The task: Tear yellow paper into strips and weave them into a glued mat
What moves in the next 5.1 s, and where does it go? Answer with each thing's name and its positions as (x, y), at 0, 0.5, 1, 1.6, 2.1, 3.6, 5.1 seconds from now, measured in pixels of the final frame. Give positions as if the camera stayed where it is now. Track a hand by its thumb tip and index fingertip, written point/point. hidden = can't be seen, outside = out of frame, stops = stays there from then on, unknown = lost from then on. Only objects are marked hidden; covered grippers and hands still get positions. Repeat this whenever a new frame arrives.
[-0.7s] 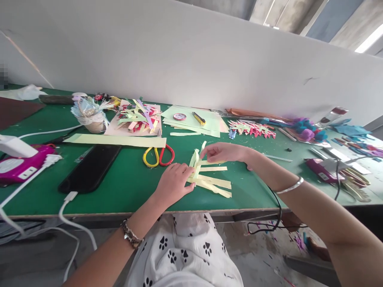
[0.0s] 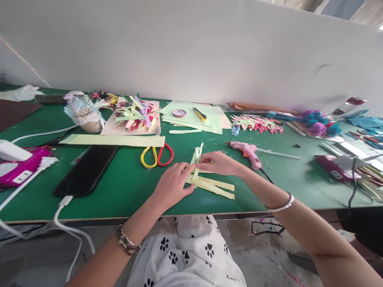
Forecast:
left hand: (194, 183)/(196, 168) (193, 182)/(193, 171) (196, 185)/(197, 169) (191, 184)/(194, 171) (191, 184)/(196, 171) (192, 180)/(194, 170) (197, 183)/(201, 180)
right hand: (198, 166)/(203, 170) (200, 170)/(201, 170) (202, 175)/(198, 174) (200, 186)/(197, 176) (198, 183)/(195, 176) (199, 183)/(196, 174) (211, 179)/(208, 180)

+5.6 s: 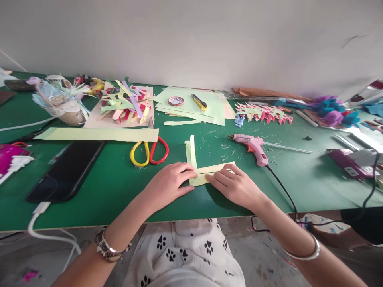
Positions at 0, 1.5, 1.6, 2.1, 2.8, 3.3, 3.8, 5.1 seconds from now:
left hand: (193, 186)/(198, 180) (192, 188)/(192, 178) (192, 188)/(191, 180) (193, 186)/(188, 185) (191, 186)/(191, 187) (185, 194)/(193, 189) (183, 204)/(192, 189) (194, 188)/(195, 173)
right hand: (217, 179)/(207, 179) (198, 186)/(195, 177) (198, 186)/(196, 179) (198, 185)/(196, 182) (197, 185)/(197, 184) (212, 189)/(202, 183) (217, 191)/(205, 180) (198, 184)/(192, 174)

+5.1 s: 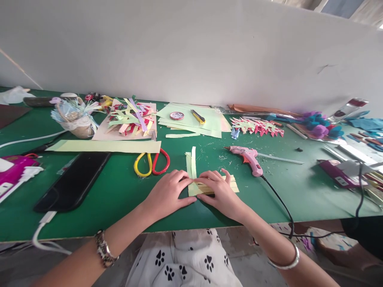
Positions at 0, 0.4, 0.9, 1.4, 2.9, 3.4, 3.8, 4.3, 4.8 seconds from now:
left hand: (194, 198)/(195, 183) (194, 195)/(194, 186) (193, 195)/(194, 188) (195, 191)/(195, 187) (193, 177)/(185, 196) (193, 177)/(186, 194) (193, 176)/(185, 195) (193, 177)/(185, 194) (192, 178)/(187, 192)
right hand: (199, 193)/(193, 184) (202, 193)/(198, 182) (213, 182)/(210, 180) (217, 174)/(211, 173) (222, 176)/(219, 176) (218, 173)/(215, 172) (226, 168)/(221, 170) (221, 184)/(218, 177) (222, 177)/(220, 180)

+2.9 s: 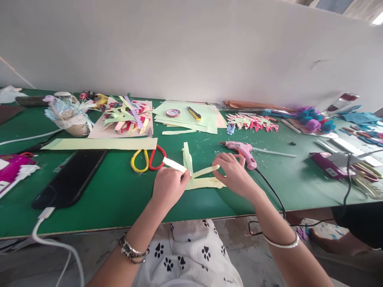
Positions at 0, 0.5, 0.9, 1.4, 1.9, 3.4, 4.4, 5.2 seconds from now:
left hand: (188, 171)/(180, 190) (188, 171)/(181, 188) (189, 170)/(181, 188) (188, 172)/(181, 188) (187, 172)/(183, 186) (197, 175)/(189, 182) (187, 168)/(182, 183) (192, 169)/(187, 181)
right hand: (217, 169)/(214, 170) (212, 167)/(209, 166) (220, 162)/(216, 164) (215, 178)/(213, 171) (217, 171)/(215, 174) (202, 173)/(190, 177) (211, 170)/(199, 164) (201, 179)/(194, 173)

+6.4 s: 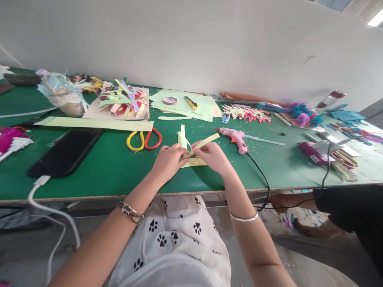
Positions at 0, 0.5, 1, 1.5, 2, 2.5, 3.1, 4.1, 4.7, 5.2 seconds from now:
left hand: (188, 157)/(189, 155) (185, 154)/(183, 159) (183, 152)/(183, 156) (182, 153)/(183, 157) (182, 153)/(183, 157) (182, 152)/(182, 157) stops
right hand: (194, 150)/(191, 152) (217, 151)/(220, 142) (202, 162)/(215, 145) (213, 161)/(212, 157) (218, 153)/(217, 149) (221, 150)/(214, 150) (208, 148)/(202, 147) (193, 143)/(188, 140) (209, 161)/(207, 163) (206, 156)/(208, 161)

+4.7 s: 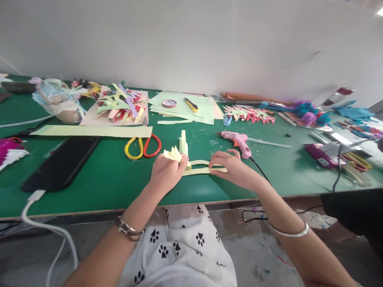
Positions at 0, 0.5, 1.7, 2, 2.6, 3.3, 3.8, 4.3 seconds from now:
pale yellow-green paper strip: (175, 122) (175, 122) (175, 122) (175, 122) (171, 124) (204, 94) (218, 166) (197, 192)
right hand: (212, 170)/(210, 171) (208, 165)/(211, 169) (182, 156)/(179, 156) (184, 134)/(180, 147) (173, 124)/(174, 120) (203, 107)/(204, 107) (206, 160)/(206, 162) (201, 180)/(192, 179)

